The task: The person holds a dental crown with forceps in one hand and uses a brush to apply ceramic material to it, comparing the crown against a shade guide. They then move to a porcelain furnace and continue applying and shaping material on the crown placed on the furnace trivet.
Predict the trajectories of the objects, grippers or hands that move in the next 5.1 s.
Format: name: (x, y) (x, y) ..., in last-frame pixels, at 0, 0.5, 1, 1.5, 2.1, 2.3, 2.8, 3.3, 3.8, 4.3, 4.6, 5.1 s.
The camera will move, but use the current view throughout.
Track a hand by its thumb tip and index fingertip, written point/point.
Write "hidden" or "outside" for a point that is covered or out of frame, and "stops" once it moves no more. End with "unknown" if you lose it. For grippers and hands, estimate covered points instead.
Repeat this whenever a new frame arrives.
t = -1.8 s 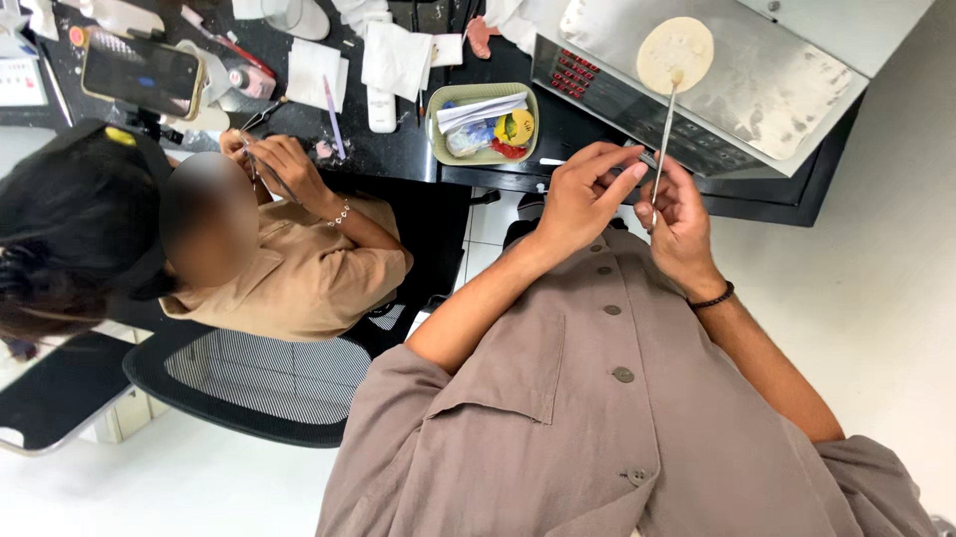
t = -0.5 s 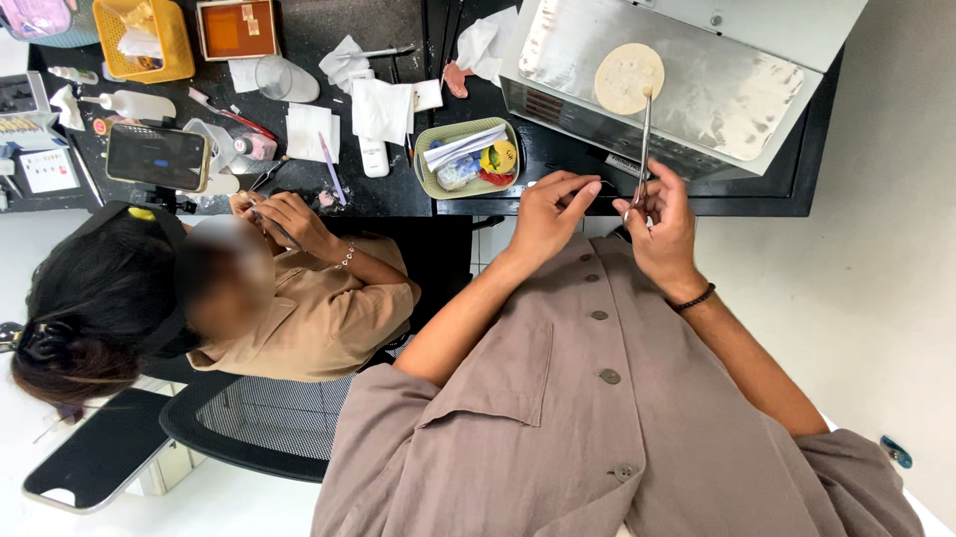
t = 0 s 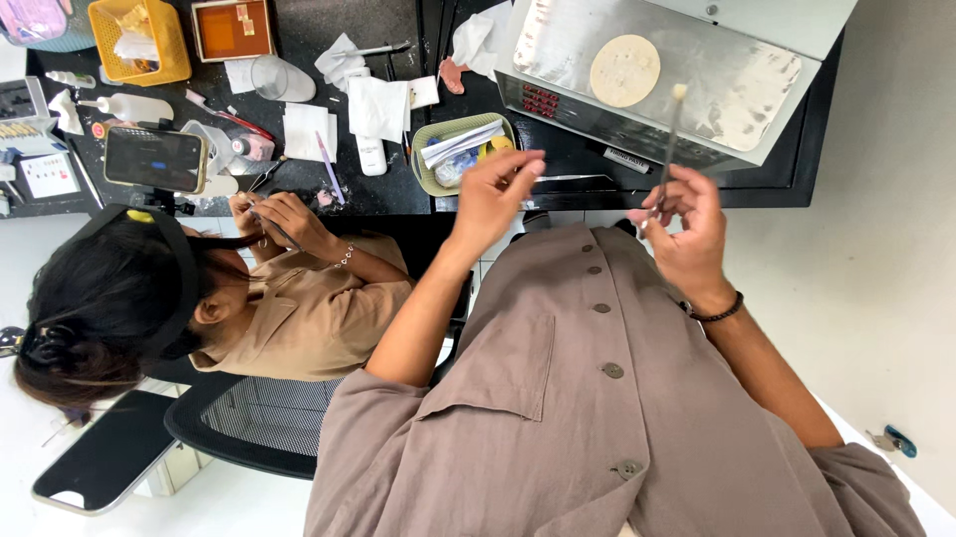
ring-handled steel forceps: (666, 164) (549, 173) (523, 190) (529, 196) (563, 206) (572, 207) (588, 190) (602, 180) (604, 179) (606, 179) (604, 178) (601, 188)
curved steel tweezers: (568, 178) (568, 178) (560, 173) (605, 186) (729, 223) (709, 221) (739, 178) (745, 158) (745, 155) (747, 156) (743, 156) (740, 164)
small ivory dental crown: (680, 91) (540, 119) (515, 147) (519, 139) (574, 146) (588, 156) (604, 139) (616, 130) (620, 128) (623, 127) (621, 127) (616, 139)
left hand: (542, 166)/(546, 152) (556, 175)/(553, 159) (530, 196)/(530, 180) (534, 203)/(546, 193) (570, 210)/(582, 204) (579, 214)/(592, 203) (597, 199)/(610, 184) (611, 189)/(622, 177) (614, 186)/(624, 177) (616, 186)/(626, 174) (614, 185)/(622, 179) (615, 203)/(624, 181)
right hand: (632, 213)/(666, 170) (545, 228)/(558, 181) (577, 175)/(569, 165) (599, 218)/(599, 211) (715, 223)/(725, 201) (697, 222)/(710, 197) (734, 187)/(739, 164) (739, 176)/(745, 147) (737, 177)/(744, 144) (738, 175)/(745, 143) (738, 170)/(746, 141) (737, 176)/(740, 156)

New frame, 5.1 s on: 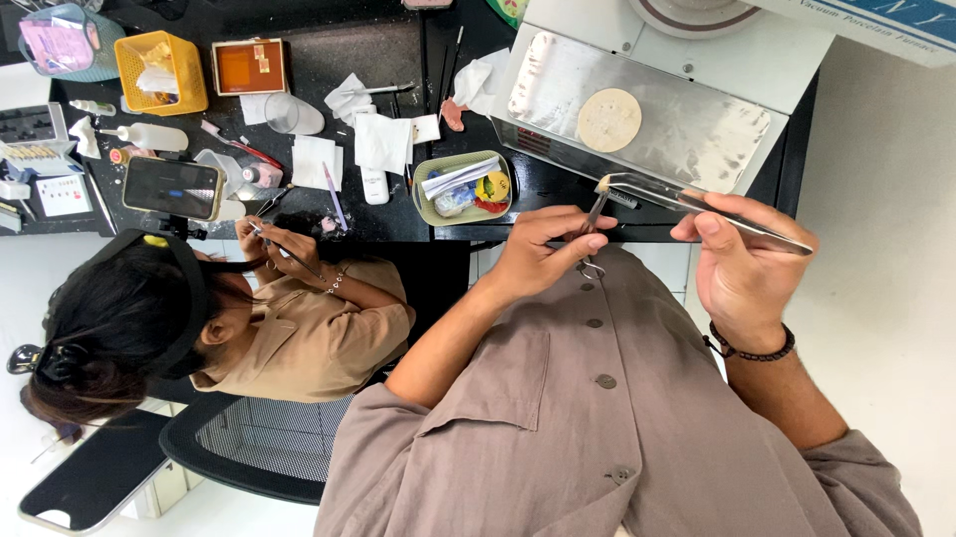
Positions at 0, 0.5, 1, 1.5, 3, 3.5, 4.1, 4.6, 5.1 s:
ring-handled steel forceps: (590, 227) (580, 234) (564, 193) (553, 196) (580, 239) stops
curved steel tweezers: (710, 212) (808, 211) (624, 236) (615, 236) (694, 226) (694, 245) (689, 238) stops
small ivory dental crown: (603, 183) (589, 182) (531, 124) (512, 132) (605, 188) (604, 184) (610, 186) stops
left hand: (603, 240)/(611, 220) (588, 237)/(597, 226) (572, 201)/(564, 180) (571, 238)/(567, 190) (583, 253)/(560, 260) (585, 250)/(561, 257) (586, 251)/(562, 258) (587, 250)/(564, 255) (586, 246)/(564, 250)
right hand: (711, 220)/(713, 202) (787, 225)/(777, 204) (593, 248)/(601, 248) (581, 246)/(588, 241) (686, 233)/(699, 213) (669, 237)/(689, 232) (664, 236)/(681, 226) (670, 230)/(685, 217) (672, 226)/(685, 217)

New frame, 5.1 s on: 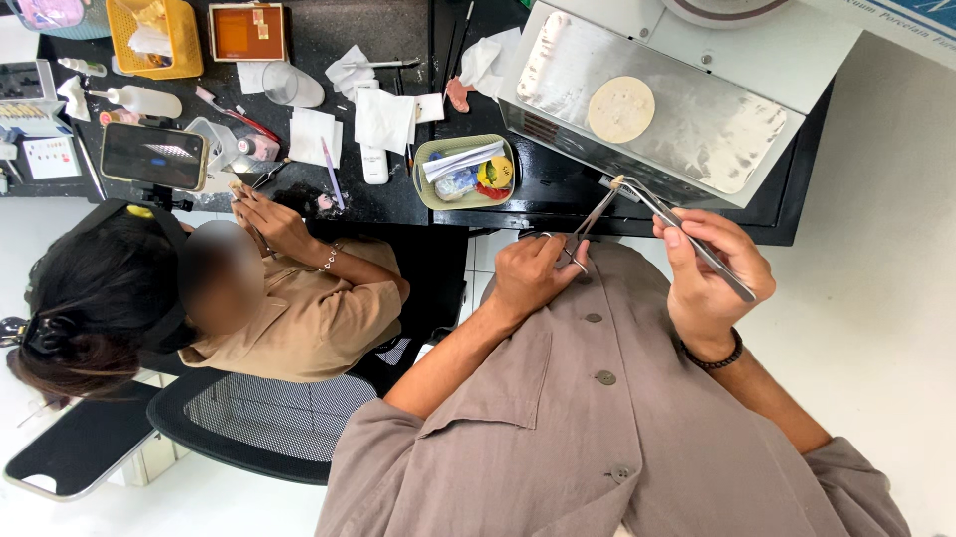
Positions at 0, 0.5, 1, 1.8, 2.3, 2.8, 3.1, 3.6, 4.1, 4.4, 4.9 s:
ring-handled steel forceps: (584, 231) (584, 231) (585, 230) (582, 231) (582, 232) (567, 215) (592, 201) (602, 221) (597, 247) (581, 283) (602, 282)
curved steel tweezers: (690, 239) (693, 238) (694, 238) (692, 241) (692, 242) (754, 237) (613, 245) (613, 237) (603, 252) (533, 215) (525, 237)
small ivory dental crown: (617, 182) (620, 182) (621, 181) (618, 185) (616, 185) (586, 160) (621, 144) (630, 165) (635, 195) (619, 276) (604, 213)
left hand: (584, 243)/(561, 245) (585, 243)/(563, 244) (596, 253)/(560, 253) (602, 261)/(553, 257) (604, 260)/(548, 264) (595, 248)/(548, 252) (588, 250)/(561, 224) (533, 236)/(529, 226) (556, 219)/(585, 215) (488, 185)/(505, 188) (530, 247)/(549, 237)
right hand: (672, 229)/(686, 221) (674, 230)/(687, 224) (676, 230)/(691, 224) (674, 233)/(689, 226) (674, 234)/(689, 229) (738, 231)/(722, 214) (580, 235)/(583, 214) (588, 220)/(590, 245) (580, 253)/(577, 268) (569, 289)/(557, 288) (586, 307)/(597, 308)

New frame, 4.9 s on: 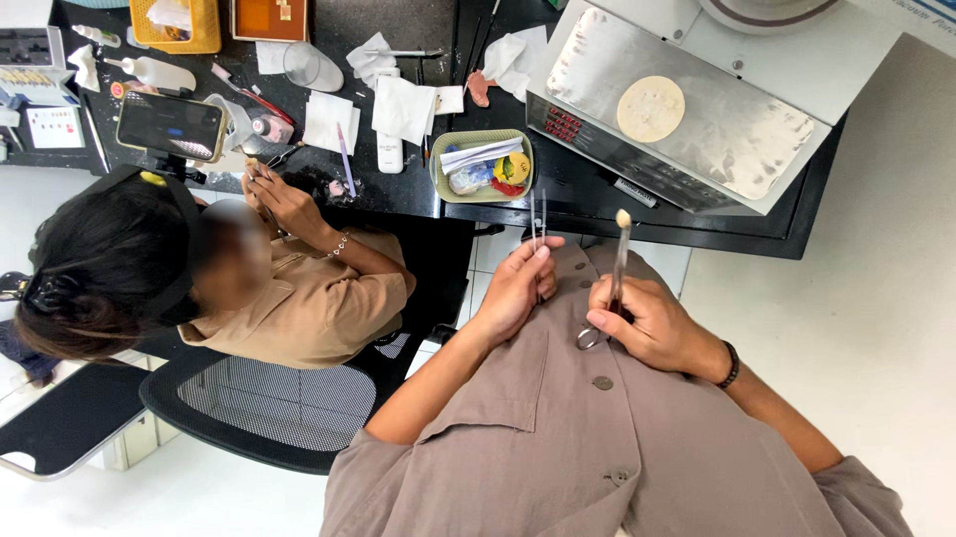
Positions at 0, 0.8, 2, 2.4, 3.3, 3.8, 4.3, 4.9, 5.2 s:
ring-handled steel forceps: (615, 288) (590, 268) (701, 307) (725, 288) (738, 301) (718, 298) (714, 295) stops
curved steel tweezers: (538, 239) (561, 240) (571, 258) (583, 266) (604, 258) (603, 267) (596, 265) stops
small ivory dental crown: (623, 218) (578, 197) (663, 251) (690, 225) (680, 259) (655, 262) stops
left hand: (543, 248)/(561, 240) (592, 240)/(600, 250) (573, 263)/(588, 241) (574, 274)/(595, 273) (603, 273)/(611, 247) (602, 282)/(610, 257) (599, 278)/(608, 257) (596, 278)/(604, 262) (595, 279)/(603, 264)
right hand: (599, 312)/(609, 313) (597, 325)/(593, 262) (744, 344)/(689, 309) (770, 327)/(716, 286) (790, 332)/(724, 296) (772, 324)/(701, 294) (763, 322)/(699, 291) (755, 324)/(688, 295) (763, 324)/(698, 293)

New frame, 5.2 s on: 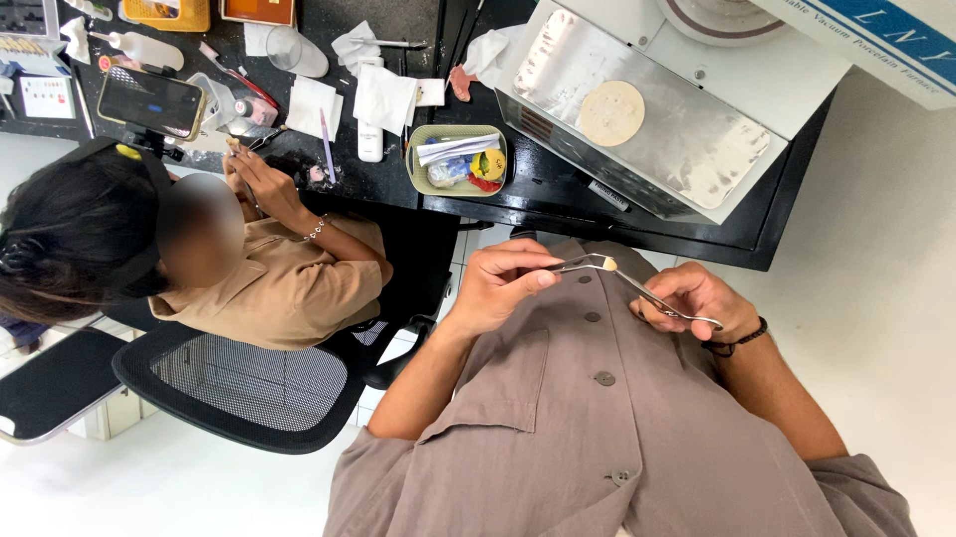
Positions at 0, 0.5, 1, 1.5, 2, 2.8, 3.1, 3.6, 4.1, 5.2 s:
ring-handled steel forceps: (662, 304) (664, 310) (638, 305) (634, 305) (643, 303) stops
curved steel tweezers: (551, 268) (549, 271) (536, 205) (550, 151) stops
small ivory dental crown: (608, 264) (607, 268) (590, 187) (604, 134) stops
left hand: (551, 280)/(560, 265) (552, 282)/(561, 269) (529, 217)/(532, 200) (543, 163)/(544, 148) stops
right hand: (709, 334)/(650, 299) (728, 341)/(649, 310) (692, 347)/(628, 302) (660, 345)/(622, 302) (671, 343)/(632, 301) stops

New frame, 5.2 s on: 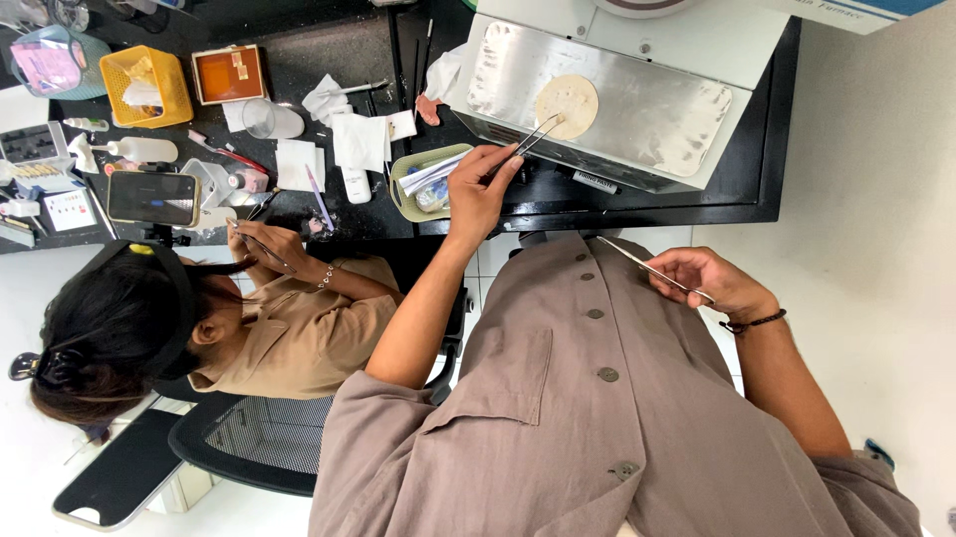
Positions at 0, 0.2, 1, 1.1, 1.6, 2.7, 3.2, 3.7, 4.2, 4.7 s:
ring-handled steel forceps: (654, 270) (654, 269) (655, 260) (645, 245) (497, 225) (468, 227) (457, 227) stops
curved steel tweezers: (523, 146) (522, 145) (491, 150) (485, 166) (506, 231) (627, 182) (594, 162) stops
left hand: (519, 162)/(515, 145) (519, 161)/(516, 144) (491, 168)/(488, 153) (482, 179)/(479, 166) (503, 240)/(522, 242) (489, 219)/(488, 197) (481, 221)/(477, 198) stops
right hand: (692, 303)/(644, 273) (692, 303)/(644, 272) (671, 303)/(646, 256) (659, 300)/(646, 245) (524, 264)/(524, 238) (620, 192)/(623, 167) (598, 180)/(603, 158) (599, 182)/(606, 161) (601, 179)/(608, 161) (600, 172)/(607, 158)

